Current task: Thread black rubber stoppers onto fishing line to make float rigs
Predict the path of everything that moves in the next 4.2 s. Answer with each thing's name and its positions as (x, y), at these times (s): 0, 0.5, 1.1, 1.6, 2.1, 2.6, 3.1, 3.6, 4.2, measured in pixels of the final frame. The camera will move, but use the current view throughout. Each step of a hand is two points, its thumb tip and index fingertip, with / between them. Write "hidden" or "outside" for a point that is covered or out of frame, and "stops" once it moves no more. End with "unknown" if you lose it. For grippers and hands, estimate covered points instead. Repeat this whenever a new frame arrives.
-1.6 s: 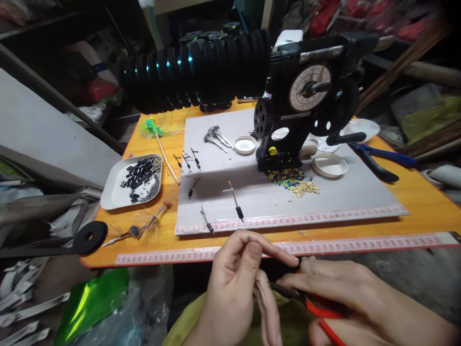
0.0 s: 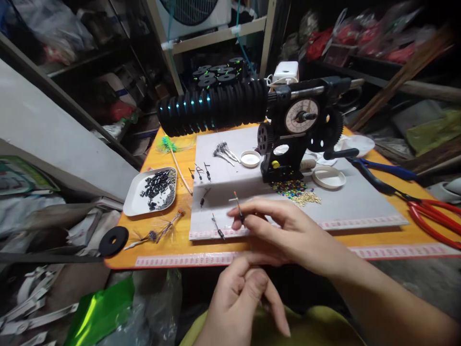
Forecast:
roller of black foam spools: (213, 107) (213, 107) (218, 105) (213, 115) (209, 114) (204, 113) (214, 115) (205, 111) (216, 103)
fishing line rig with orange-tipped float seat: (240, 213) (248, 199) (211, 165) (211, 165) hidden hidden hidden hidden hidden
fishing line rig with black stoppers: (220, 231) (220, 231) (220, 231) (220, 231) (220, 231) (220, 231) (220, 231) (215, 225) (209, 219)
left hand: (261, 266)/(281, 268) (252, 270)/(275, 299) (180, 117)/(186, 87) (195, 72)/(189, 107) (171, 125)/(176, 122) (206, 163)/(198, 161) (207, 161)/(211, 163) (205, 192)/(192, 171) (191, 206)/(195, 192)
right hand: (260, 219)/(249, 222) (242, 201)/(244, 223) (250, 183)/(238, 175) (206, 82)/(225, 102) unknown

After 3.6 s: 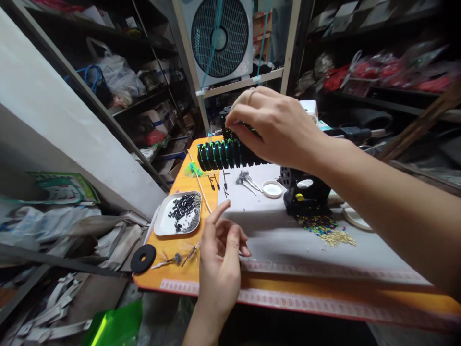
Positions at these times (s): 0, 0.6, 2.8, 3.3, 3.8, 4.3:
roller of black foam spools: (238, 154) (249, 150) stops
fishing line rig with black stoppers: (239, 256) (234, 250) hidden (268, 266) (264, 267) (268, 266)
left hand: (236, 224)/(225, 203) (221, 235)/(224, 221) (180, 218)/(183, 219) (252, 303)/(254, 307) (254, 316)/(253, 319) (253, 319)/(257, 320)
right hand: (233, 124)/(229, 130) (248, 222)/(246, 223) unknown

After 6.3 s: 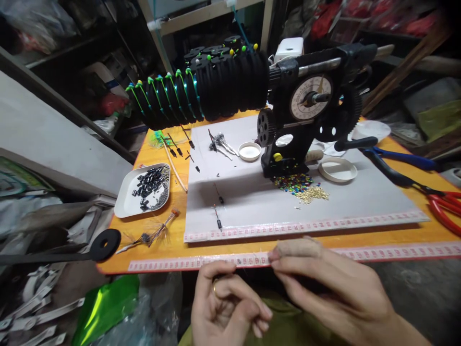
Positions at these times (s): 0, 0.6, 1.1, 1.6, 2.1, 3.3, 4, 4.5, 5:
fishing line rig with black stoppers: (218, 221) (219, 223) (232, 225) (229, 226) (229, 227) (228, 221) (235, 238) (235, 243) (236, 233)
left hand: (251, 297)/(234, 270) (258, 306)/(235, 270) (256, 315)/(240, 273) (250, 314)/(237, 271) (253, 320)/(238, 274) (260, 309)/(265, 312) (255, 291)/(254, 288) (260, 303)/(253, 287) (256, 301)/(283, 293)
right hand: (291, 266)/(277, 268) (263, 286)/(256, 281) (263, 292)/(258, 289) (264, 294)/(261, 285) (265, 298)/(262, 293) (274, 308)/(275, 326) (267, 283)/(272, 283) (263, 284)/(277, 287) (267, 270)/(264, 272)

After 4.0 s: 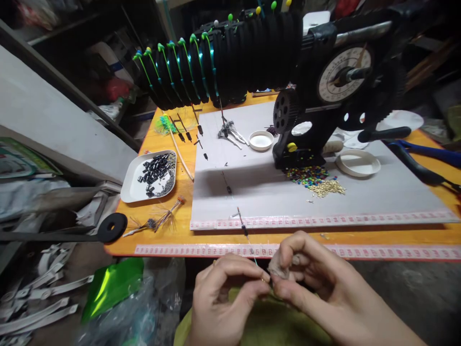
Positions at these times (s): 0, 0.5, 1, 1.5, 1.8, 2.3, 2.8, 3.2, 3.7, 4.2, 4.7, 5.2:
fishing line rig with black stoppers: (243, 228) (243, 233) (245, 223) (264, 231) (271, 231) (247, 217) (242, 218) (234, 222) (233, 217) (243, 222) (241, 215) (227, 212)
left hand: (262, 281)/(263, 278) (268, 293)/(262, 278) (265, 292)/(296, 286) (252, 273)/(254, 273) (283, 270)/(302, 251) (274, 256)/(292, 241) (256, 248)/(268, 253) (246, 251)/(256, 260) (252, 246)/(265, 249) (265, 253)/(272, 259) (256, 233)/(255, 241) (249, 243)/(258, 244)
right hand: (275, 274)/(281, 275) (272, 275)/(286, 279) (276, 262)/(273, 263) (296, 273)/(299, 281) (307, 271)/(312, 273) (300, 251)/(302, 251) (284, 243)/(298, 234) (289, 250)/(277, 247) (287, 264)/(269, 266) (295, 269)/(289, 273) (271, 238)/(261, 238) (268, 240)/(265, 250)

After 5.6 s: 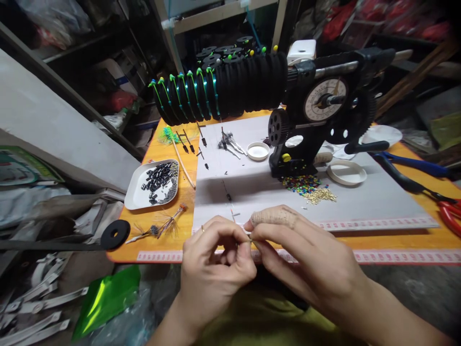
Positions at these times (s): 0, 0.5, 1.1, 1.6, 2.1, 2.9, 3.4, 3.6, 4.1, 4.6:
fishing line rig with black stoppers: (234, 217) (240, 222) (239, 227) (239, 228) (243, 229) (249, 229) (258, 224) (245, 213) (252, 212) (250, 210)
left hand: (243, 241)/(248, 246) (251, 240)/(248, 248) (251, 257)/(254, 254) (250, 251)/(254, 258) (254, 254)/(251, 263) (267, 259)/(262, 263) (271, 258)/(269, 258) (266, 243)/(274, 237) (256, 232)/(268, 228) (250, 230)/(256, 231)
right hand: (262, 247)/(251, 244) (265, 249)/(250, 243) (273, 249)/(266, 252) (267, 253)/(262, 262) (260, 258)/(256, 269) (288, 267)/(268, 258) (289, 257)/(278, 256) (288, 238)/(280, 236) (285, 226)/(278, 227) (280, 230)/(275, 229)

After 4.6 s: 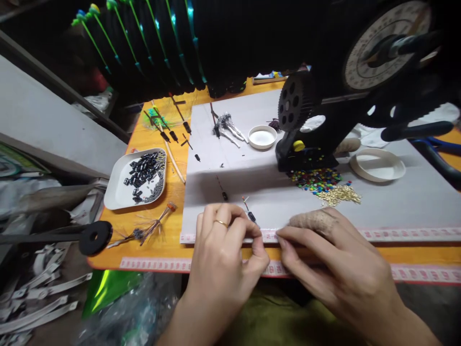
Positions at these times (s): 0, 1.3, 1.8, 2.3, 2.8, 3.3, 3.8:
fishing line rig with black stoppers: (250, 213) (257, 217) (260, 216) (263, 216) (264, 215) (260, 216) (260, 216)
left hand: (249, 237)/(257, 240) (247, 236)/(254, 239) (247, 238)/(254, 240) (247, 237)/(255, 241) (257, 244)/(267, 251) (275, 247)/(281, 251) (273, 245)/(282, 250)
right hand: (286, 240)/(281, 241) (295, 236)/(287, 238) (297, 236)/(292, 242) (301, 236)/(295, 243) (301, 239)/(295, 242) (305, 241)/(296, 250) (308, 242)/(300, 252)

